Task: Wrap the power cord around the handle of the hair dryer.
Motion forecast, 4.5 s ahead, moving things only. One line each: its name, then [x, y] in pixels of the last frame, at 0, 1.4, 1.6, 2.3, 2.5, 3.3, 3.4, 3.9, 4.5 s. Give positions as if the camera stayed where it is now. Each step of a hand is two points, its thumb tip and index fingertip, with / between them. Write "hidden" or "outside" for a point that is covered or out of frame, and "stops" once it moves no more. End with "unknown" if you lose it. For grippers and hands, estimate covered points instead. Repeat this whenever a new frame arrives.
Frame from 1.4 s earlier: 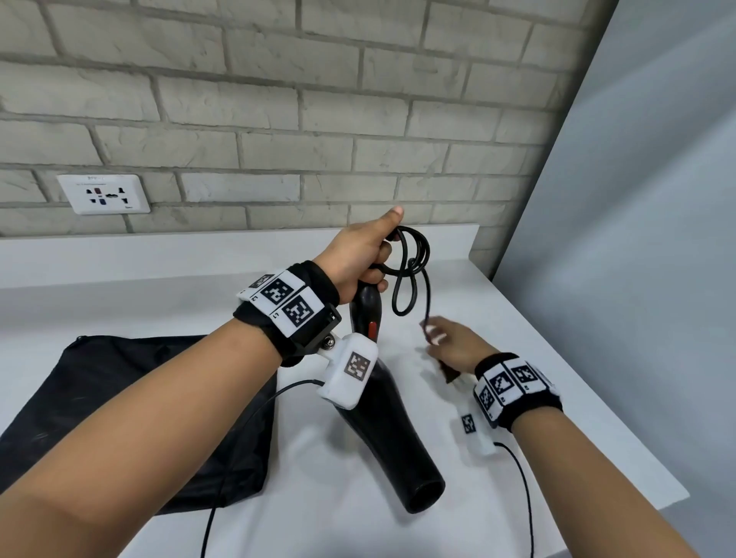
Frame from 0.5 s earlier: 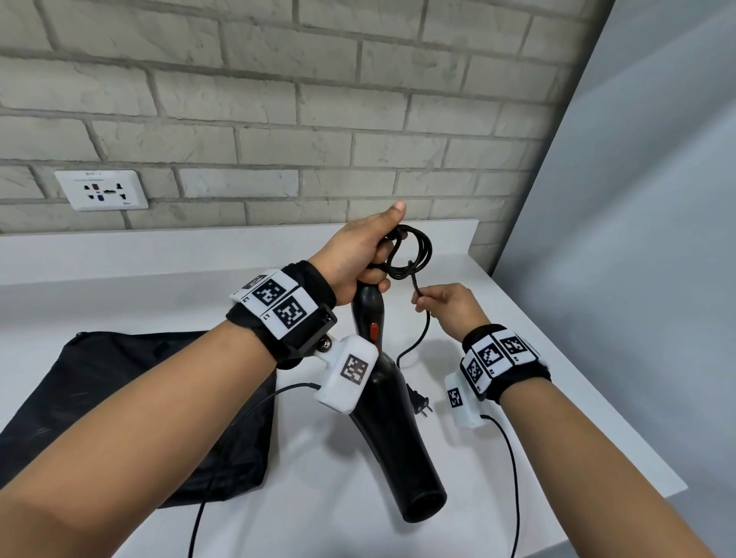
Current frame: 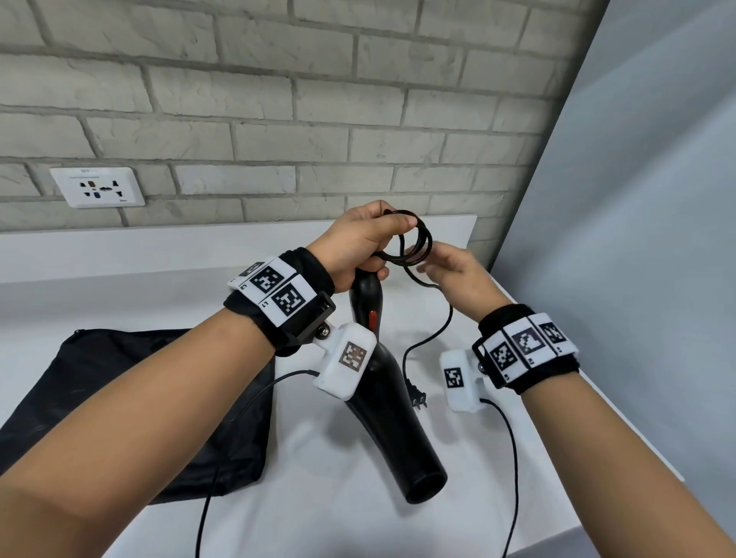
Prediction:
black hair dryer: [377, 388] [388, 389] [377, 384] [363, 386] [365, 391] [375, 392] [378, 394] [380, 396] [366, 398]
black power cord with plug: [409, 255] [399, 246] [397, 248] [393, 253] [394, 256] [401, 259] [400, 259] [410, 260] [401, 264]
left hand: [410, 221]/[395, 228] [398, 188]/[395, 224] [401, 194]/[389, 228] [378, 210]/[365, 235] [380, 213]/[368, 238] [386, 210]/[382, 241] [389, 209]/[386, 239] [402, 213]/[400, 239] [389, 208]/[394, 248]
right hand: [427, 269]/[404, 251] [406, 230]/[392, 223] [405, 235]/[396, 232] [432, 366]/[426, 350] [442, 378]/[427, 365] [403, 250]/[417, 228] [396, 259]/[404, 241] [402, 254]/[416, 228] [406, 292]/[414, 314]

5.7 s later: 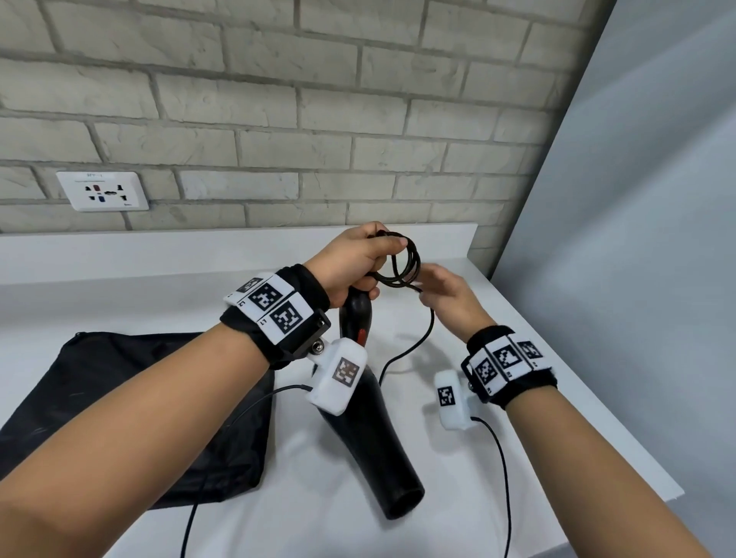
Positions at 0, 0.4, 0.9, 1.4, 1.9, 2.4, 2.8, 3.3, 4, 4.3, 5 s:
black hair dryer: [363, 403] [375, 398] [370, 401] [369, 395] [362, 399] [350, 408] [351, 412] [368, 401] [363, 367] [364, 373] [360, 383]
black power cord with plug: [403, 269] [399, 258] [399, 259] [398, 256] [402, 260] [405, 263] [403, 265] [396, 260] [378, 245] [380, 245] [386, 240]
left hand: [402, 242]/[387, 246] [390, 214]/[382, 236] [396, 222]/[389, 244] [389, 212]/[390, 237] [393, 224]/[383, 241] [404, 226]/[403, 255] [404, 238]/[401, 264] [396, 210]/[385, 247] [356, 203]/[358, 231] [357, 202]/[357, 232] [361, 210]/[359, 238]
right hand: [419, 299]/[404, 280] [410, 259]/[396, 242] [412, 253]/[394, 248] [413, 246]/[400, 246] [399, 274]/[390, 277] [426, 223]/[411, 232] [420, 214]/[405, 223] [407, 255]/[399, 250] [404, 372]/[390, 365] [402, 394]/[394, 371] [414, 323]/[412, 306]

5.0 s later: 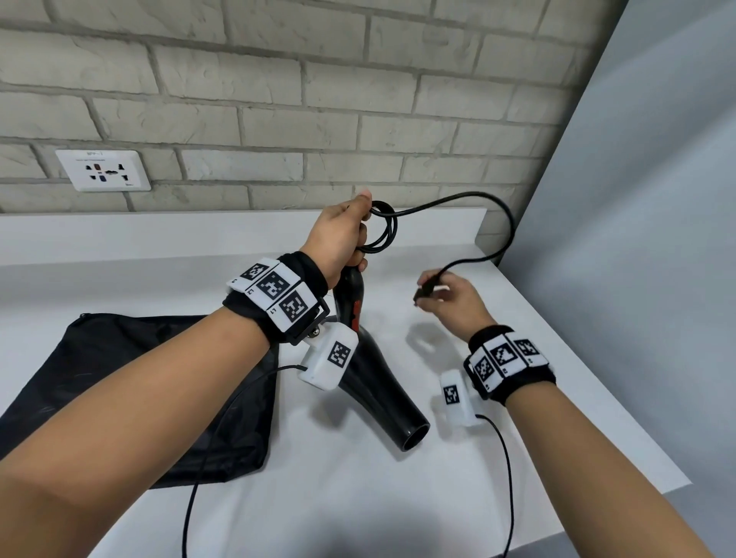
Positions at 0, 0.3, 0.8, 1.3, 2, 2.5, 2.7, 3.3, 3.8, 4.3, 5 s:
black hair dryer: [365, 368] [372, 378] [377, 392] [371, 393] [373, 385] [377, 392] [356, 411] [378, 389] [371, 387] [370, 356] [374, 376]
black power cord with plug: [393, 222] [404, 228] [416, 238] [419, 239] [411, 234] [407, 243] [415, 261] [405, 236] [402, 234] [374, 215] [392, 217]
left hand: [368, 190]/[365, 219] [376, 201]/[379, 228] [397, 207]/[402, 227] [395, 200]/[401, 236] [402, 179]/[391, 216] [412, 197]/[385, 234] [426, 224]/[401, 253] [399, 194]/[398, 227] [413, 185]/[396, 223] [365, 175]/[353, 198] [367, 188]/[375, 220]
right hand: [420, 308]/[418, 291] [413, 242]/[423, 226] [399, 246]/[428, 225] [400, 260]/[403, 270] [425, 308]/[415, 291] [405, 259]/[392, 254] [417, 233]/[399, 229] [422, 193]/[429, 212] [406, 230]/[413, 243] [434, 281]/[435, 291] [432, 213]/[426, 210]

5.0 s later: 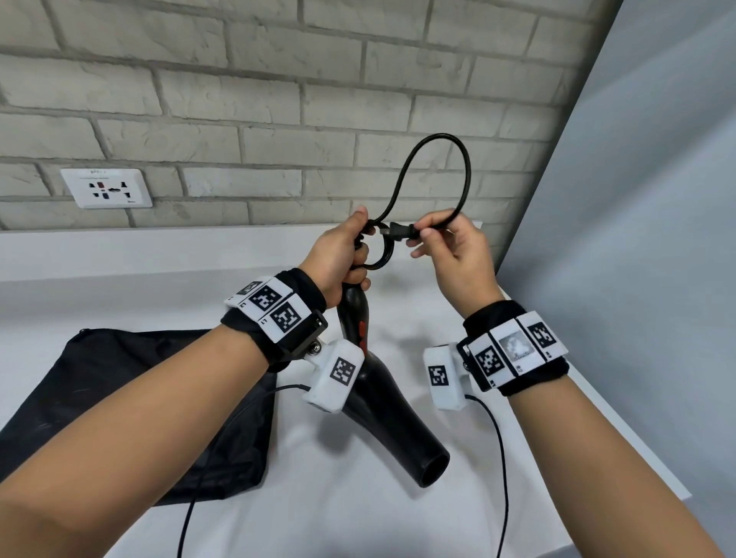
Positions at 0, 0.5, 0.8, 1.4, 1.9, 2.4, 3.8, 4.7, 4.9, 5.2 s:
black hair dryer: [371, 390] [374, 406] [373, 414] [358, 399] [363, 402] [356, 406] [372, 405] [359, 375] [367, 381] [366, 396]
black power cord with plug: [388, 234] [410, 243] [409, 251] [389, 251] [393, 259] [394, 268] [390, 261] [371, 234] [378, 241] [394, 257]
left hand: [364, 206]/[372, 237] [397, 213]/[405, 244] [400, 220]/[411, 255] [381, 210]/[372, 237] [391, 214]/[384, 250] [394, 231]/[391, 256] [397, 222]/[396, 251] [348, 189]/[357, 216] [358, 200]/[365, 228] [383, 212]/[390, 236]
right hand: [427, 229]/[421, 226] [403, 251]/[416, 248] [402, 258]/[397, 241] [428, 316]/[428, 338] [407, 226]/[392, 222] [383, 250]/[389, 235] [393, 260]/[392, 266] [433, 243]/[427, 239] [412, 237]/[420, 227] [398, 244]/[414, 238]

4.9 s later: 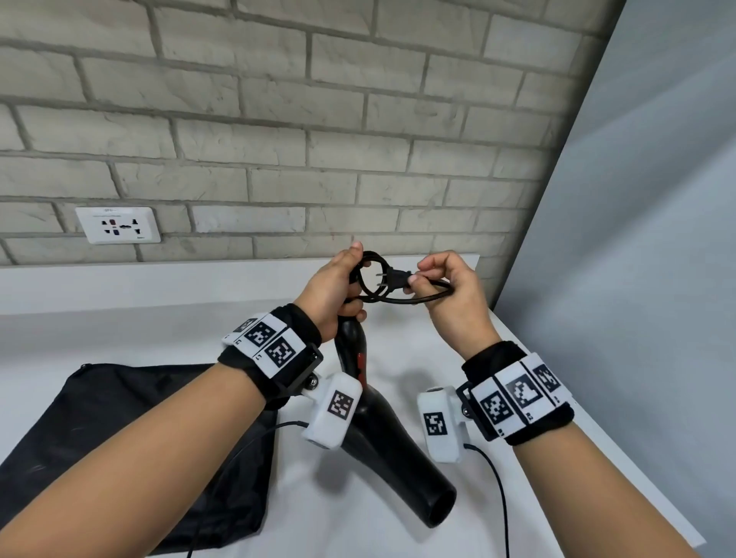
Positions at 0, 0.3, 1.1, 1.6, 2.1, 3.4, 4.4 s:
black hair dryer: [370, 421] [369, 437] [369, 436] [369, 426] [350, 445] [366, 405] [373, 436]
black power cord with plug: [381, 281] [396, 296] [400, 287] [395, 285] [400, 298] [365, 271] [392, 283]
left hand: [361, 242]/[368, 268] [385, 253]/[392, 276] [393, 250]/[387, 269] [381, 241]/[382, 276] [396, 269]/[408, 294] [346, 241]/[351, 267] [375, 258]/[383, 284]
right hand: [413, 276]/[420, 268] [400, 283]/[415, 278] [422, 330]/[416, 349] [402, 298]/[392, 306] [423, 249]/[417, 259] [414, 327]/[399, 326] [386, 309]/[384, 291]

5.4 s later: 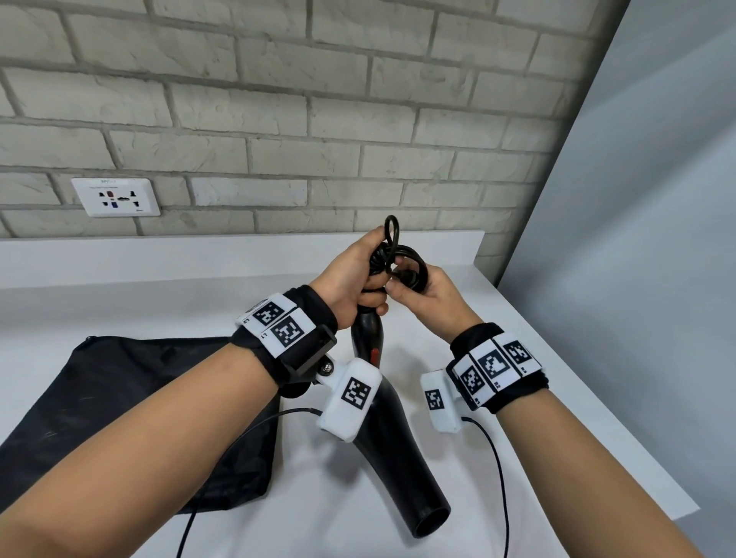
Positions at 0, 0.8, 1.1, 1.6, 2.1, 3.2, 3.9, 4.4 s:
black hair dryer: [382, 419] [385, 417] [379, 420] [368, 419] [377, 411] [355, 426] [391, 399] [377, 387]
black power cord with plug: [397, 259] [407, 266] [403, 272] [404, 290] [402, 270] [408, 268] [397, 263] [381, 247]
left hand: [390, 224]/[391, 266] [400, 225]/[400, 265] [397, 226]/[394, 265] [411, 254]/[390, 277] [402, 250]/[398, 253] [423, 255]/[412, 271] [401, 237]/[390, 261] [367, 218]/[379, 234]
right hand: [381, 281]/[382, 275] [434, 242]/[419, 246] [407, 261]/[420, 262] [395, 272]/[421, 266] [404, 279]/[394, 247] [435, 227]/[421, 236] [414, 274]/[407, 277] [414, 253]/[402, 243]

